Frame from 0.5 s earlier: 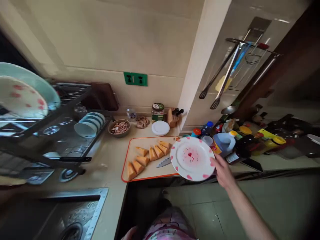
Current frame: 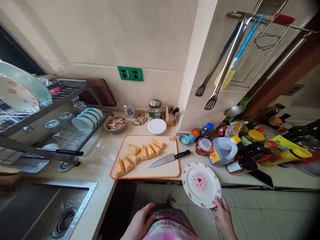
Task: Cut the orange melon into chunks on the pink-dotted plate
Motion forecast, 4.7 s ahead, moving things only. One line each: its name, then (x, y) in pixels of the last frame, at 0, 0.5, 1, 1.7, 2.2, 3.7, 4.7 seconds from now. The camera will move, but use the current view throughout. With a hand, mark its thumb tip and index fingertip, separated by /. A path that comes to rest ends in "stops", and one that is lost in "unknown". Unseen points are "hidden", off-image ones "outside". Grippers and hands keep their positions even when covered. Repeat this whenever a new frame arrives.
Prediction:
pink-dotted white plate: (202, 185) (158, 197) (102, 214) (90, 203) (88, 204) (85, 206) (85, 206)
black-handled kitchen knife: (169, 159) (169, 159) (169, 159) (169, 159) (182, 162) (158, 171) (178, 173)
orange melon wedge: (120, 169) (120, 169) (120, 169) (120, 169) (120, 169) (123, 177) (157, 171)
left hand: (153, 216)/(156, 206) (142, 209)/(148, 204) outside (72, 228)/(67, 229) (80, 209)/(77, 204) (116, 182)/(116, 172) (155, 177)/(151, 175)

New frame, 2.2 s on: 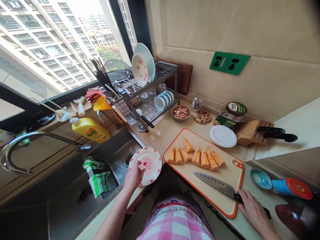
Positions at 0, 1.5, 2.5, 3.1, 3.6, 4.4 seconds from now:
black-handled kitchen knife: (229, 191) (198, 178) (227, 202) (216, 192) (213, 189) (209, 189)
orange melon wedge: (171, 156) (173, 166) (206, 188) stops
left hand: (144, 169)/(143, 164) (168, 167)/(170, 158) (204, 194)/(200, 189) (207, 197)/(205, 189) (206, 196)/(204, 186) (204, 194)/(202, 189)
right hand: (244, 203)/(237, 196) (214, 189)/(212, 188) (244, 229)/(236, 220) (227, 211)/(223, 207) (226, 211)/(222, 207) (219, 206)/(216, 204)

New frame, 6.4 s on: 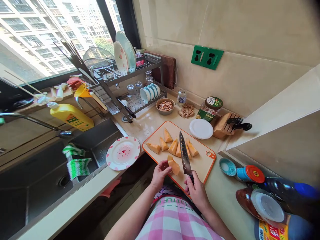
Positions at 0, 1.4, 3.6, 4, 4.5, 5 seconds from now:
black-handled kitchen knife: (186, 160) (101, 170) (110, 164) (112, 164) (113, 162) (114, 160)
orange melon wedge: (174, 165) (102, 160) (112, 156) stops
left hand: (171, 167)/(169, 163) (99, 158)/(107, 158) (109, 154)/(115, 153) (108, 154)/(113, 155) (110, 155)/(113, 155) unknown
right hand: (187, 175)/(187, 179) (113, 174)/(112, 171) (127, 160)/(127, 162) (129, 162)/(127, 165) stops

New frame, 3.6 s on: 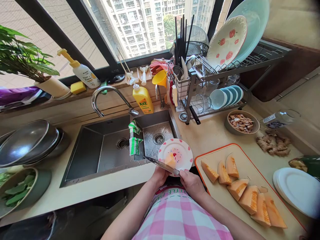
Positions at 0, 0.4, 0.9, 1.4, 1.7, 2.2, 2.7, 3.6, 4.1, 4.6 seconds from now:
black-handled kitchen knife: (166, 167) (166, 167) (166, 164) (166, 162) (165, 162) (165, 159) (166, 158) (165, 158) (165, 157) (168, 160)
right hand: (183, 175)/(182, 177) (182, 176)/(180, 177) (180, 175)/(178, 176) (180, 173)/(177, 173) (179, 173)/(175, 170) (178, 171)/(174, 167) (179, 169)/(177, 167) (179, 171)/(176, 167) (178, 171)/(176, 168) (181, 172)/(179, 171)

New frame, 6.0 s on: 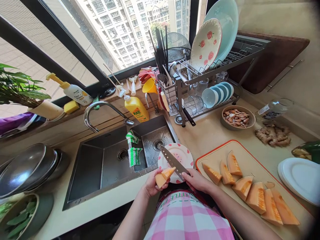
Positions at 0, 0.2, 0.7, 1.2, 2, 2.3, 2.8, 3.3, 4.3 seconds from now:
black-handled kitchen knife: (177, 165) (176, 163) (174, 165) (173, 164) (173, 164) (173, 163) (172, 164) (171, 163) (175, 160)
right hand: (182, 173)/(184, 179) (181, 174)/(184, 179) (178, 175)/(182, 181) (177, 173)/(181, 178) (175, 170)/(177, 175) (173, 170)/(176, 175) (173, 171)/(176, 176) (173, 170)/(176, 176) (181, 170)/(180, 173)

